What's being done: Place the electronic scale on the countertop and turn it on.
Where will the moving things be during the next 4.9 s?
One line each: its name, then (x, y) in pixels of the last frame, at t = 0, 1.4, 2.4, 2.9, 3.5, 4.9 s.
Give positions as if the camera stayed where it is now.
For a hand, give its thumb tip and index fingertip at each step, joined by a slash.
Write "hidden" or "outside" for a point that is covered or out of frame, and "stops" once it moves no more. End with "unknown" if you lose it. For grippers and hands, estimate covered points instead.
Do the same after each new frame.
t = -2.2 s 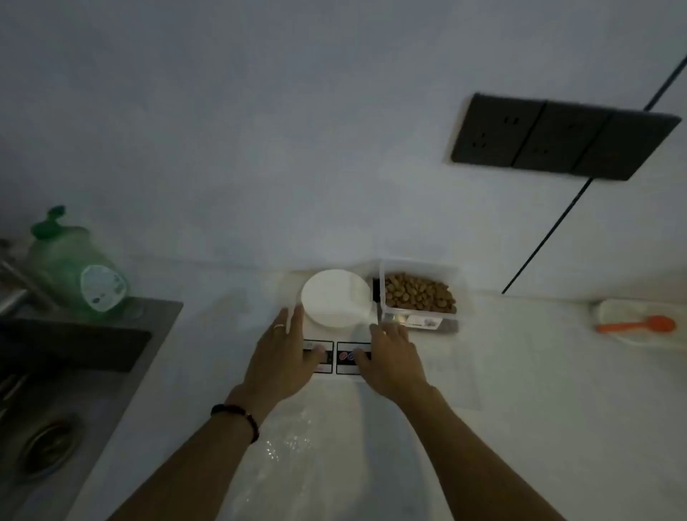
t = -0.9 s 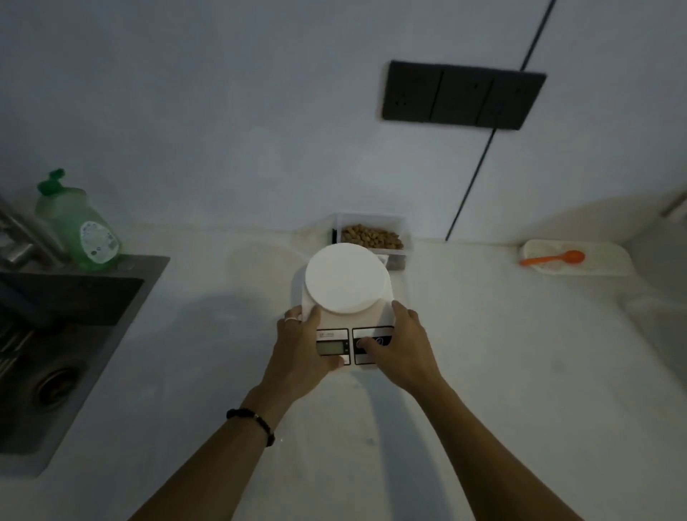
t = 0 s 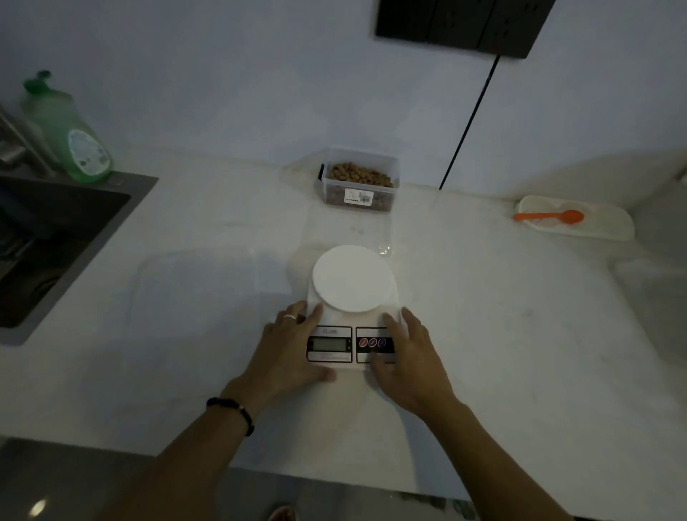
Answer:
left hand: (340, 374)/(317, 299) (321, 368)/(293, 306) (318, 363)/(290, 307) (317, 362)/(289, 307) (322, 356)/(293, 296) (625, 308)/(627, 278)
right hand: (372, 353)/(382, 319) (363, 368)/(383, 356) (361, 381)/(373, 347) (362, 376)/(368, 351) (366, 355)/(378, 329) (646, 323)/(674, 316)

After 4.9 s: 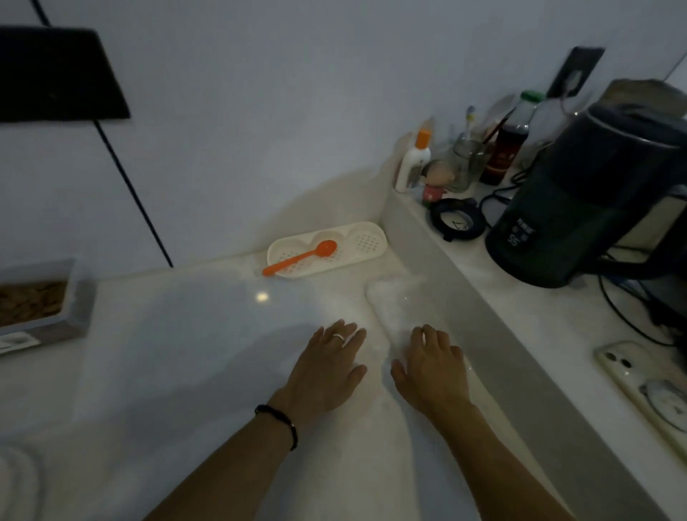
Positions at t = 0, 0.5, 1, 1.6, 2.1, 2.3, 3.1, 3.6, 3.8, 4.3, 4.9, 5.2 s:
small clear plastic bag: (401, 306) (406, 326) (333, 339) (30, 484) outside outside outside stops
left hand: (365, 358)/(363, 320) (376, 343)/(379, 346) (301, 329)/(299, 328) outside outside outside outside outside outside outside outside outside
right hand: (393, 360)/(417, 337) (402, 359)/(415, 377) (373, 316)/(367, 322) (123, 433)/(131, 408) (16, 458)/(53, 417) (31, 451)/(73, 404) outside outside outside outside outside outside/(82, 497)

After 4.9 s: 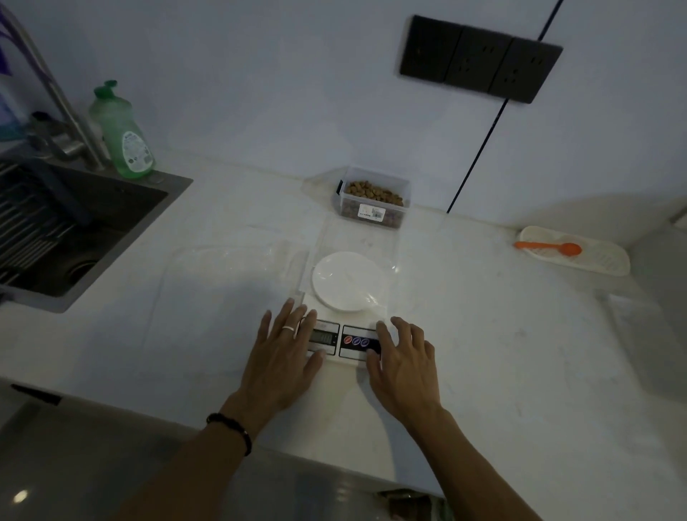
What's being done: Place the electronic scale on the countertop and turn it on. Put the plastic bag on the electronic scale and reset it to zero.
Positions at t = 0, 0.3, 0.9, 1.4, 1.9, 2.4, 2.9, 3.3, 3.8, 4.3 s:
small clear plastic bag: (351, 283) (351, 283) (351, 283) (351, 283) (351, 283) (351, 283) (351, 283) (341, 283) (353, 237) (375, 223)
orange plastic spoon: (551, 247) (551, 247) (551, 247) (550, 246) (550, 242) (494, 226) (397, 246) (379, 246) (372, 206) (432, 174)
left hand: (320, 349)/(307, 321) (368, 311)/(357, 287) (518, 267)/(506, 246) (525, 244)/(522, 233) (523, 247)/(528, 248) (473, 246)/(474, 248) (325, 251)/(323, 235) (303, 256)/(310, 248) (347, 220)/(346, 213) (382, 194)/(383, 189)
right hand: (371, 354)/(383, 330) (427, 321)/(441, 302) (536, 285)/(546, 272) (539, 273)/(545, 263) (542, 254)/(540, 253) (485, 234)/(477, 242) (395, 255)/(390, 265) (385, 259)/(381, 266) (366, 230)/(366, 237) (400, 180)/(388, 204)

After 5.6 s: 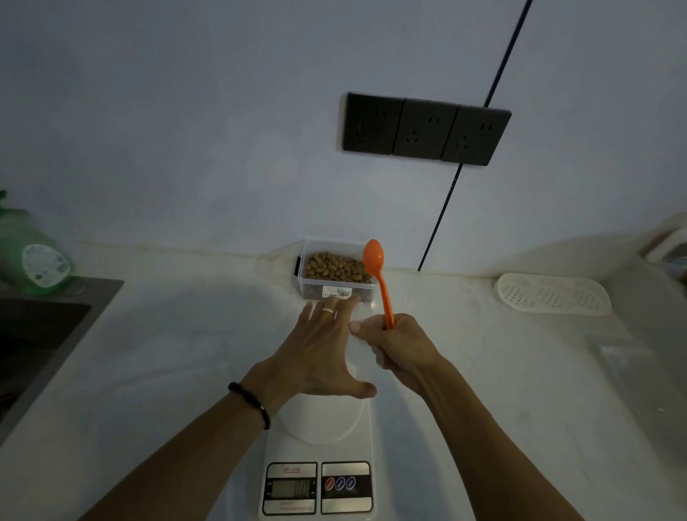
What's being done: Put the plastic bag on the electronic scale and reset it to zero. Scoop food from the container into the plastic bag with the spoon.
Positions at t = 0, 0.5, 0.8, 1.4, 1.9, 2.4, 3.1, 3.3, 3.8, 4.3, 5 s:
small clear plastic bag: (360, 352) (354, 347) (353, 350) (357, 343) (352, 338) (355, 324) (316, 307) (308, 297) (309, 277) (315, 267) (313, 264)
orange plastic spoon: (382, 286) (385, 281) (378, 282) (377, 282) (361, 295) (387, 281) (367, 279) (368, 266) (348, 273) (354, 265) (328, 246)
left hand: (379, 388)/(360, 294) (372, 380)/(358, 286) (372, 381)/(358, 288) (357, 322)/(368, 293) (346, 315)/(349, 319) (371, 350)/(353, 309) (326, 331)/(313, 288) (318, 316)/(303, 280) (321, 293)/(306, 251) (326, 284)/(309, 238) (328, 275)/(301, 224)
right hand: (353, 324)/(355, 336) (361, 330)/(357, 330) (358, 330)/(351, 332) (359, 319)/(371, 332) (367, 331)/(373, 319) (359, 324)/(373, 320) (385, 283)/(378, 295) (383, 267)/(380, 274) (363, 273)/(356, 279) (370, 272)/(364, 274) (347, 242)/(341, 245)

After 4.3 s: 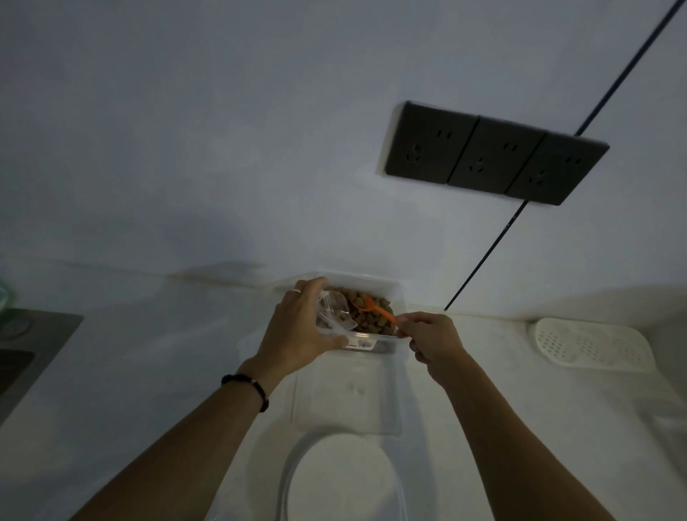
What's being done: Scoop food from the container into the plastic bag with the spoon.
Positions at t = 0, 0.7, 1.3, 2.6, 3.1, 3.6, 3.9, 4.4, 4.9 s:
orange plastic spoon: (382, 313) (358, 295) (393, 296) (389, 293) (367, 291) (366, 298) (389, 283) (364, 320) (381, 313)
left hand: (351, 341)/(330, 279) (355, 330)/(320, 259) (350, 337)/(324, 274) (359, 326)/(324, 265) (364, 325)/(326, 258) (368, 329)/(328, 259) (363, 329)/(323, 261) (341, 345)/(307, 272) (350, 339)/(315, 269)
right hand: (402, 323)/(395, 325) (383, 293)/(374, 295) (419, 301)/(405, 300) (420, 309)/(407, 306) (401, 293)/(386, 289) (398, 304)/(384, 304) (419, 293)/(405, 292) (384, 323)/(370, 325) (401, 325)/(392, 324)

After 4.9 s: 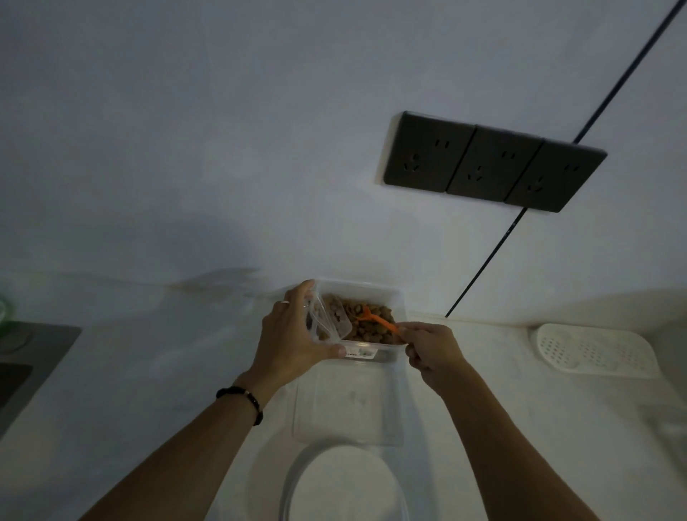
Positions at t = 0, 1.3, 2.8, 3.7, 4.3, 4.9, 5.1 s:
small clear plastic bag: (327, 320) (338, 313) (339, 307) (338, 310) (334, 305) (326, 315) (325, 324)
orange plastic spoon: (382, 321) (371, 294) (393, 299) (362, 298) (378, 294) hidden hidden
left hand: (350, 350)/(314, 278) (364, 335)/(325, 272) (361, 336)/(323, 267) (361, 330)/(324, 264) (356, 332)/(320, 266) (359, 344)/(322, 258) (353, 350)/(315, 265)
right hand: (402, 334)/(393, 333) (403, 301)/(389, 299) (424, 310)/(412, 308) (394, 298)/(383, 295) (411, 304)/(399, 302) (348, 302)/(344, 322) (355, 305)/(345, 316)

